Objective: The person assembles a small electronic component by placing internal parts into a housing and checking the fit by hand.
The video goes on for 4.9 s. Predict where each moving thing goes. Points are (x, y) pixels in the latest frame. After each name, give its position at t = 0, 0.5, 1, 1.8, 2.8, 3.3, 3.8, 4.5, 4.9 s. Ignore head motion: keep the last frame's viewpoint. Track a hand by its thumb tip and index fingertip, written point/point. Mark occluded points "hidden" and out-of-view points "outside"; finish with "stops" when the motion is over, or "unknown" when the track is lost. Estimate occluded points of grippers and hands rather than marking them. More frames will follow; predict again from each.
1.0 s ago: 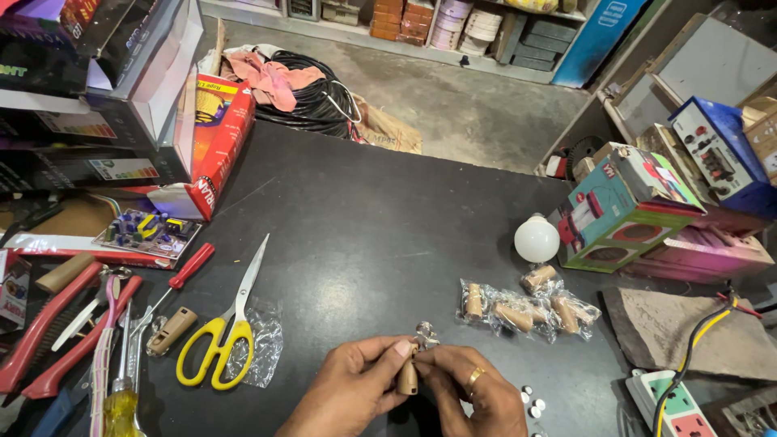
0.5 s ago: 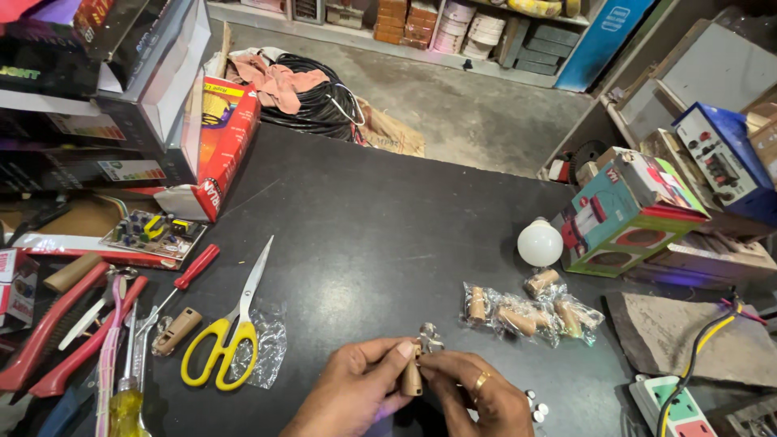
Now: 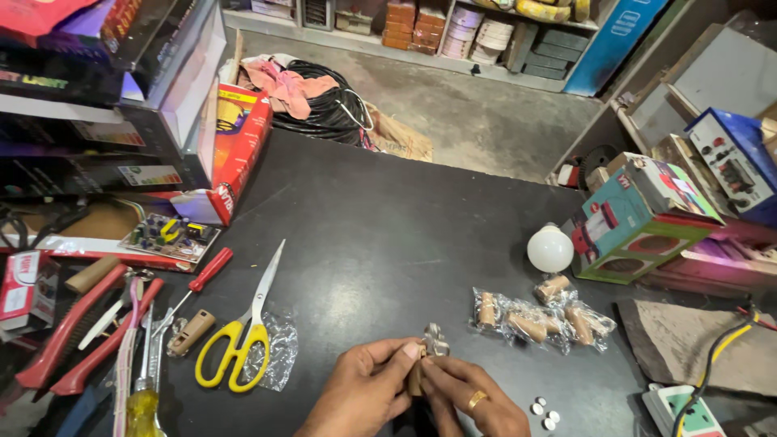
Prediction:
tan cylindrical keychain gadget: (415, 374) (442, 362) (447, 367) (414, 378) (426, 382) (417, 380) (441, 361) (432, 356) (424, 361)
small clear plastic bag: (277, 352) (277, 352) (280, 350) hidden (404, 326) (399, 331) (404, 319) (415, 315) (421, 322)
left hand: (410, 348)/(429, 350) (388, 330)/(385, 316) (273, 320)/(271, 306) (394, 358)/(400, 341) (392, 322)/(392, 313) (404, 326)/(387, 342) (425, 350)/(412, 356) (421, 356)/(409, 350) (408, 371)/(407, 330)
right hand: (430, 381)/(425, 358) (438, 379)/(467, 329) (459, 363)/(445, 346) (411, 384)/(418, 365) (423, 390)/(425, 369) (415, 388)/(418, 363) (442, 366)/(449, 359) (447, 367)/(433, 358) (432, 376)/(429, 361)

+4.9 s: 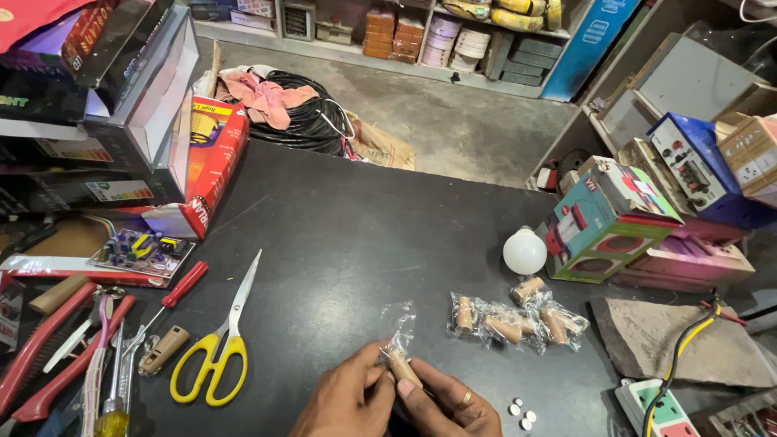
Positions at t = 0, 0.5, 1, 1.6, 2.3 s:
tan cylindrical keychain gadget: (403, 369) (398, 363) (401, 345) (393, 355) (380, 367)
small clear plastic bag: (398, 330) (388, 328) (391, 344) (387, 354) (383, 383)
left hand: (386, 380)/(386, 339) (388, 378)/(388, 341) (391, 394)/(399, 366) (397, 376)/(371, 336) outside/(379, 382)
right hand: (411, 383)/(409, 369) (409, 386)/(413, 365) (406, 376)/(420, 351) (408, 382)/(412, 368) (427, 417)/(409, 398)

